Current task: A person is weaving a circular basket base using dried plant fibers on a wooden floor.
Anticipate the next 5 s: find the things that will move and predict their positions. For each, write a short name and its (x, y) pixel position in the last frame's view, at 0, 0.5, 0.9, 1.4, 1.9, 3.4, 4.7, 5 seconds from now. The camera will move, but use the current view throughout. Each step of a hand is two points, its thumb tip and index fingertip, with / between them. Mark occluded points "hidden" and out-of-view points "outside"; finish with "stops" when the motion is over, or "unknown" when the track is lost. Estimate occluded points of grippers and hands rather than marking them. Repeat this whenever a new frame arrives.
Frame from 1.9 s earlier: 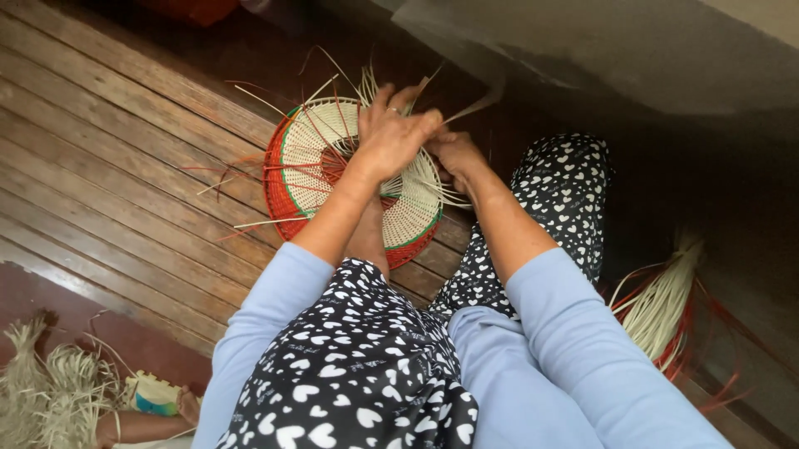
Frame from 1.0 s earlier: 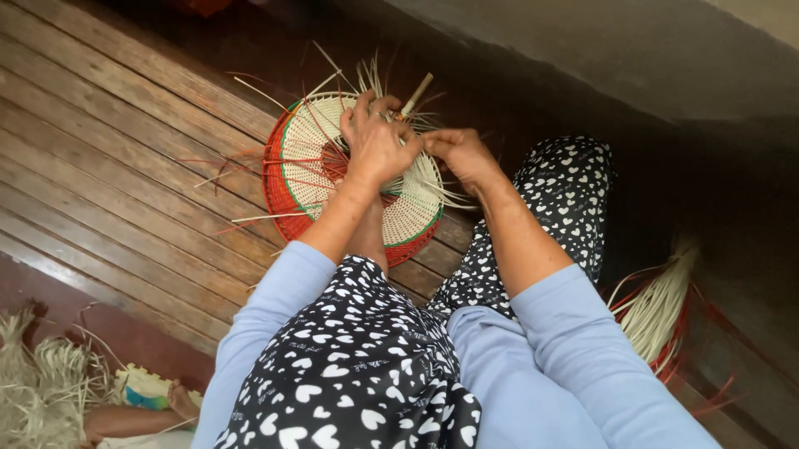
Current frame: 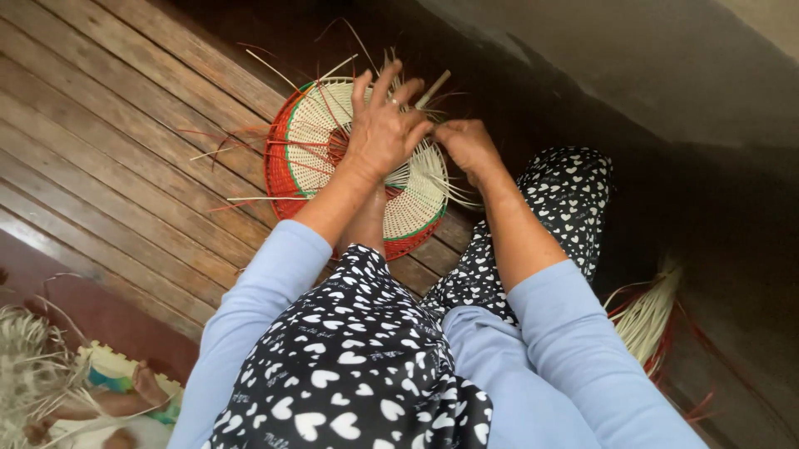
bunch of pale weaving strands: (443, 178) (424, 151) (415, 149) (412, 137) (411, 135) (419, 119) (416, 135) (414, 132)
left hand: (430, 124)/(421, 124) (406, 104)/(403, 113) (393, 134)/(390, 118) (403, 158)/(396, 158) (401, 158)/(394, 160) (407, 131)/(402, 125) (249, 148)/(269, 155) (301, 187)/(304, 199)
right hand: (437, 134)/(431, 140) (436, 140)/(430, 142) (426, 156)/(425, 147) (425, 151)/(424, 135) (426, 155)/(428, 127) (419, 153)/(414, 112) (428, 142)/(425, 137) (430, 138)/(426, 142)

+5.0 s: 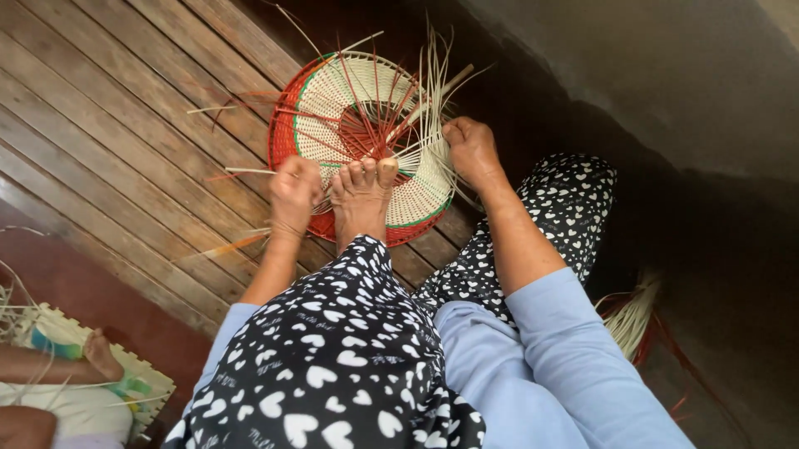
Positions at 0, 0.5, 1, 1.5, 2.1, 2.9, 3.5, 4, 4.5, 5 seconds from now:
bunch of pale weaving strands: (432, 122) (428, 123) (429, 124) (448, 82) (448, 103) (445, 103) (442, 108) (445, 108) (444, 106) (444, 100)
left hand: (313, 163)/(315, 175) (402, 124)/(395, 114) (423, 107)/(418, 107) (424, 137)/(415, 135) (420, 138)/(413, 132) (424, 142)/(422, 134) (424, 147)/(421, 136) (425, 142)/(424, 137) (426, 145)/(425, 140) (428, 148)/(425, 138)
right hand: (448, 130)/(443, 134) (448, 145)/(441, 136) (454, 168)/(444, 148) (492, 19)/(474, 47) (423, 149)/(422, 135) (431, 144)/(434, 131) (438, 143)/(443, 139) (441, 125)/(449, 129) (439, 137)/(444, 133) (433, 121)/(443, 118)

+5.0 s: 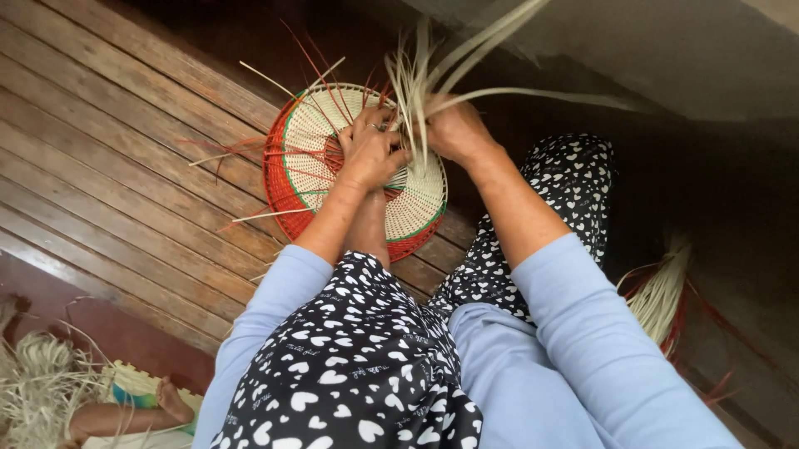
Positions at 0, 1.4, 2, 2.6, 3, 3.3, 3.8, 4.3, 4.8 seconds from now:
bunch of pale weaving strands: (415, 106) (411, 106) (393, 100) (406, 102) (411, 98) (406, 102) (392, 99) (401, 95) (403, 98)
left hand: (410, 155)/(406, 146) (412, 141)/(404, 142) (414, 147)/(407, 140) (414, 146)/(405, 135) (417, 136)/(408, 135) (417, 135)/(407, 133) (416, 138)/(414, 125) (412, 130)/(404, 128) (413, 137)/(402, 133)
right hand: (406, 130)/(416, 124) (422, 150)/(423, 150) (420, 141)/(427, 140) (425, 144)/(429, 142) (418, 123)/(428, 123) (425, 126)/(426, 126) (423, 131)/(419, 128) (414, 138)/(421, 135) (412, 127)/(421, 128)

